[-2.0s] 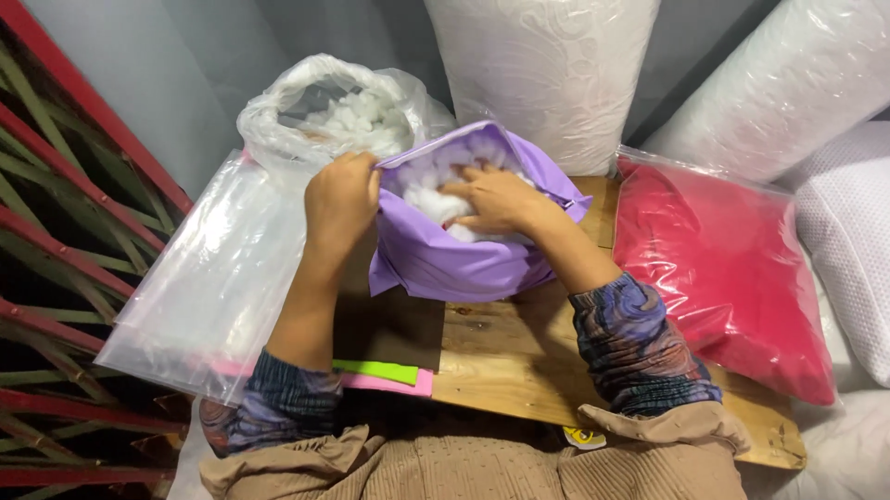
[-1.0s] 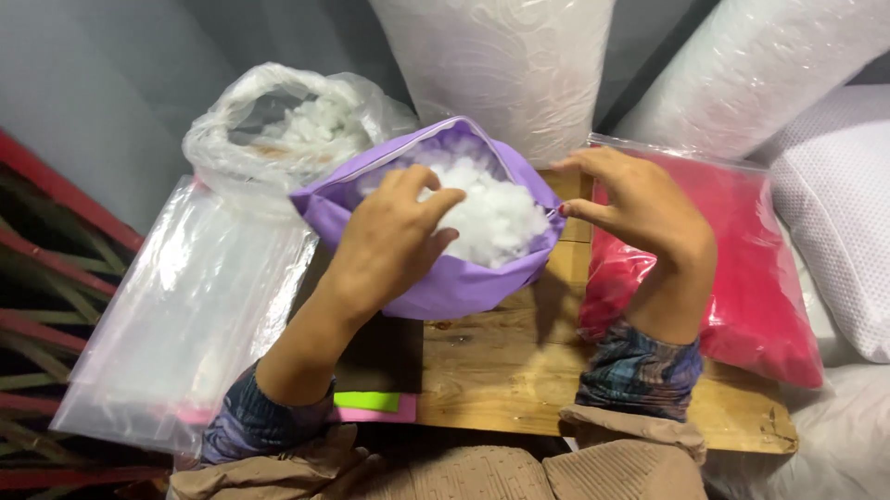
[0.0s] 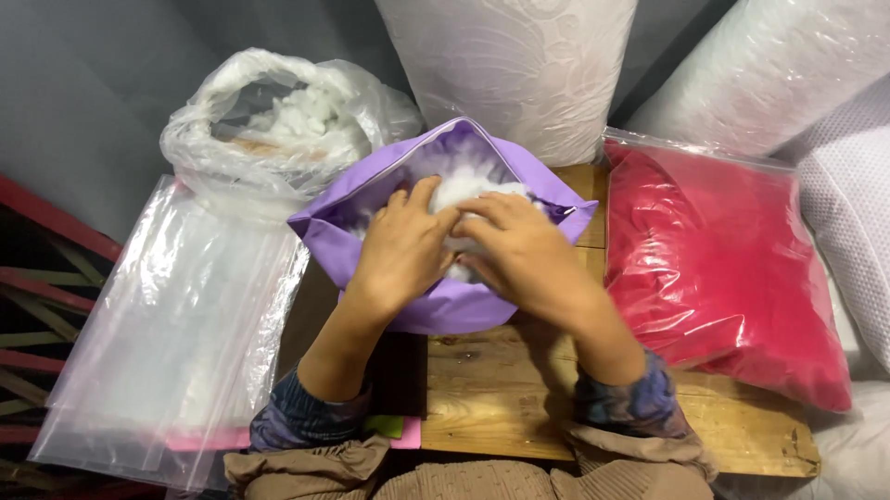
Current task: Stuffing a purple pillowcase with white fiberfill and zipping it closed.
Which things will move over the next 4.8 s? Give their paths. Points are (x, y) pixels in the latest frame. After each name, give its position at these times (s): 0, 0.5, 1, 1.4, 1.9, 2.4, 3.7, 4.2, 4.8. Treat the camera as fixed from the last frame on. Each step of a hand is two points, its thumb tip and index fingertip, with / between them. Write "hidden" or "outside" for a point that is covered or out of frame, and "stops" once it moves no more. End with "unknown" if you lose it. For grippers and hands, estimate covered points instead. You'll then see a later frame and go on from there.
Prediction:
white fiberfill stuffing: (459, 206) (447, 217) (468, 220) (464, 214) (475, 215) (459, 203) (459, 199) (468, 206) (474, 214)
left hand: (448, 253)/(451, 222) (396, 233)/(387, 219) (453, 262)/(450, 211) (430, 262)/(427, 242) (424, 223)/(424, 208) (453, 256)/(453, 251) (492, 253)/(479, 228) (468, 238)/(463, 242) (440, 214)/(432, 191)
right hand: (465, 258)/(459, 235) (512, 242)/(507, 227) (496, 258)/(496, 219) (515, 207)/(520, 205) (560, 177)/(564, 179) (502, 217)/(509, 215) (496, 229)/(522, 196) (517, 230)/(558, 178) (538, 215)/(547, 163)

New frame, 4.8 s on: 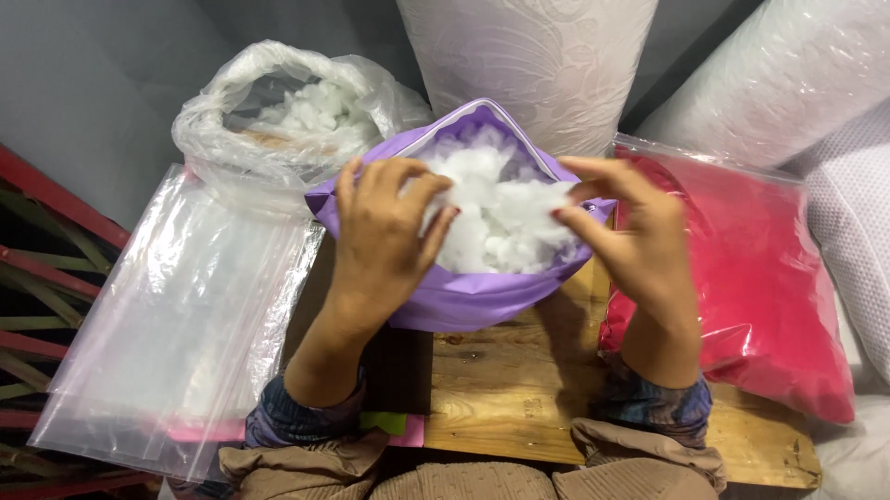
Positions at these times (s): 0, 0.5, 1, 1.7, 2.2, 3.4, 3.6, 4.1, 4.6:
white fiberfill stuffing: (489, 208) (482, 206) (454, 207) (466, 205) (492, 210) (482, 192) (477, 206) (475, 227) (491, 215)
left hand: (454, 208)/(448, 184) (459, 255)/(457, 233) (402, 207)/(409, 185) (405, 196)/(403, 199) (462, 193)/(471, 158) (468, 244)/(473, 207) (456, 256)/(455, 231) (461, 278)/(461, 255) (454, 226)/(457, 194)
right hand: (553, 212)/(565, 160) (518, 214)/(524, 209) (467, 222)/(466, 182) (503, 240)/(499, 211) (526, 202)/(540, 185) (480, 257)/(471, 240) (488, 258)/(481, 246) (506, 199)/(499, 186) (554, 197)/(553, 153)

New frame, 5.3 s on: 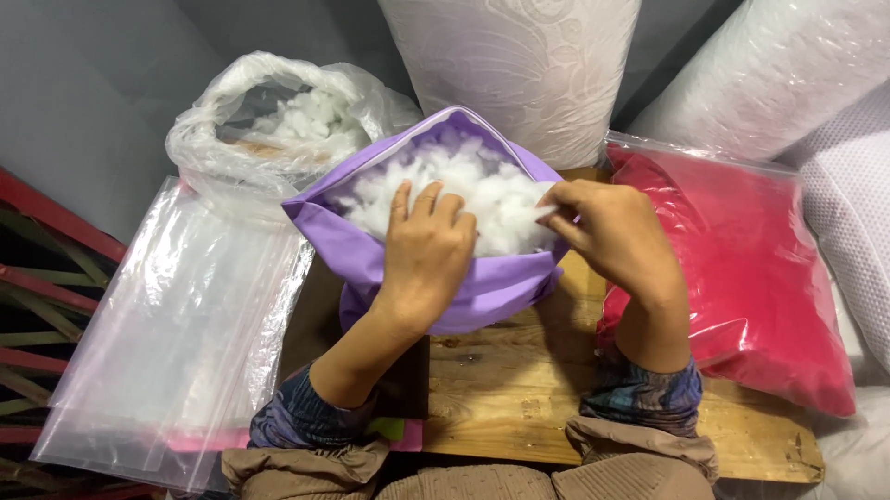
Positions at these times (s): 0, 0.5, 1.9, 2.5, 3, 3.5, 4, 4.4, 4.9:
white fiberfill stuffing: (473, 201) (488, 209) (462, 210) (457, 212) (472, 213) (466, 210) (468, 204) (449, 183) (466, 208)
left hand: (469, 232)/(463, 225) (496, 235)/(478, 188) (391, 188)/(395, 182) (424, 225)/(446, 208) (395, 191)/(407, 176) (417, 250)/(450, 193) (442, 233)/(448, 179) (455, 234)/(457, 217) (451, 242)/(447, 232)
right hand: (546, 218)/(548, 210) (540, 184)/(541, 177) (586, 158)/(586, 154) (477, 226)/(474, 201) (558, 162)/(566, 139) (523, 235)/(496, 180) (520, 246)/(505, 178) (478, 235)/(466, 216) (525, 244)/(509, 217)

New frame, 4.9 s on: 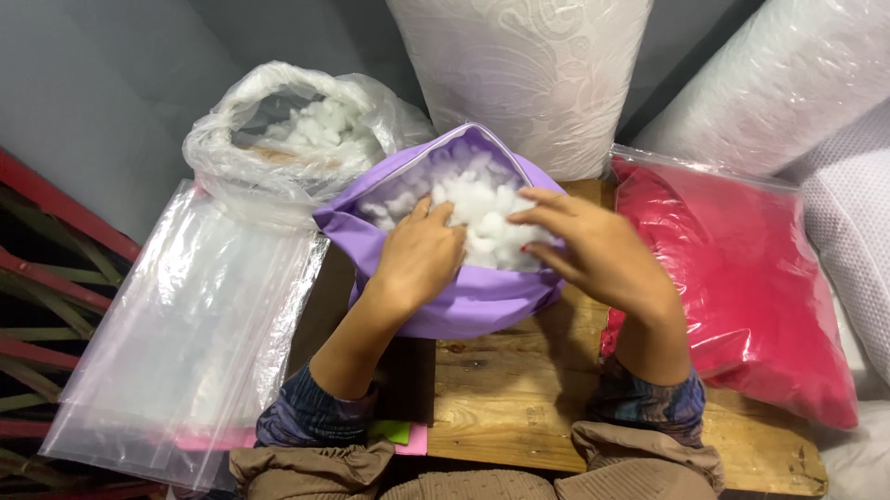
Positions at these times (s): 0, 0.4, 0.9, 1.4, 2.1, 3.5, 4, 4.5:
purple zippered pillowcase: (459, 247) (452, 248) (469, 262) (460, 250) (460, 250) (487, 264) (481, 272) (488, 270)
white fiberfill stuffing: (476, 215) (442, 209) (446, 229) (488, 220) (486, 214) (540, 280) stops
left hand: (460, 249)/(456, 239) (406, 214)/(411, 193) (390, 245)/(390, 239) (486, 235)/(477, 189) (473, 258)/(476, 223) (336, 242)/(334, 224) (273, 210)/(282, 215) (494, 278)/(504, 261)
right hand: (533, 251)/(519, 224) (430, 229)/(426, 208) (494, 260)/(479, 235) (561, 242)/(551, 197) (615, 232)/(597, 189) (643, 193)/(637, 193) (662, 201)/(656, 199) (640, 219)/(637, 210)

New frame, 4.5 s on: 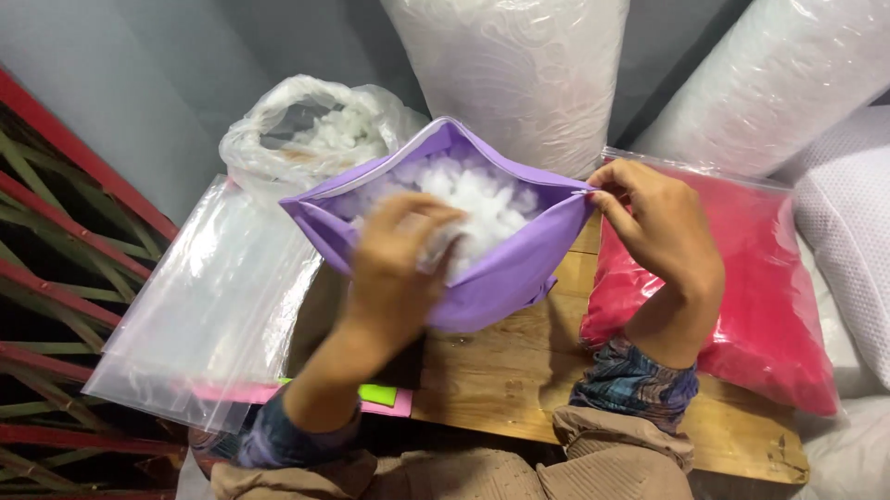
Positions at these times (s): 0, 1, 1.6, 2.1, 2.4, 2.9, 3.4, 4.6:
purple zippered pillowcase: (456, 236) (452, 239) (444, 242) (447, 243) (449, 233) (427, 223) (433, 238) (429, 223)
white fiberfill stuffing: (466, 201) (466, 201) (466, 201) (466, 201) (466, 201) (466, 201) (372, 191) hidden
left hand: (455, 237)/(459, 219) (578, 204)/(569, 209) (537, 199)/(537, 194) (482, 191)/(487, 197) (424, 178)/(416, 161) (356, 192)/(342, 146) (328, 209)/(331, 207) (290, 149)/(294, 151)
right hand: (593, 195)/(591, 188) (598, 207)/(600, 201) (599, 202)/(601, 199) (606, 192)/(602, 195) (613, 192)/(615, 178) (450, 193)/(446, 156) (410, 264)/(414, 209) (572, 176)/(571, 171)

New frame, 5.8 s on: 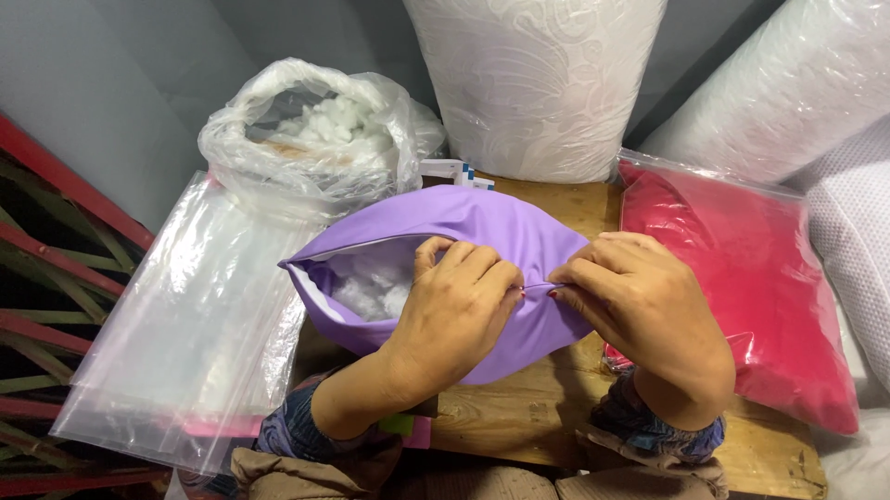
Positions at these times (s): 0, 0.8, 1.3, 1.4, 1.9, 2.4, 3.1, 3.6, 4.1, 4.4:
purple zippered pillowcase: (448, 281) (444, 279) (443, 279) (442, 280) (440, 277) (462, 275) (496, 265) (508, 257) (510, 262) (500, 259)
left hand: (516, 285)/(510, 292) (509, 278)/(514, 290) (519, 280)/(519, 289) (518, 282)/(515, 294) (505, 276)/(522, 281) (477, 256)/(493, 258) (387, 220)/(394, 210) (356, 197)/(351, 192) (363, 197)/(365, 195) (395, 183)/(362, 153)
right hand: (556, 285)/(563, 282) (555, 284)/(561, 280) (537, 297)/(546, 272) (533, 290)/(551, 279) (532, 269)/(545, 271) (558, 247)/(576, 255) (621, 217)/(630, 217) (642, 208)/(646, 206) (530, 261)/(541, 215) (565, 199)/(577, 203)

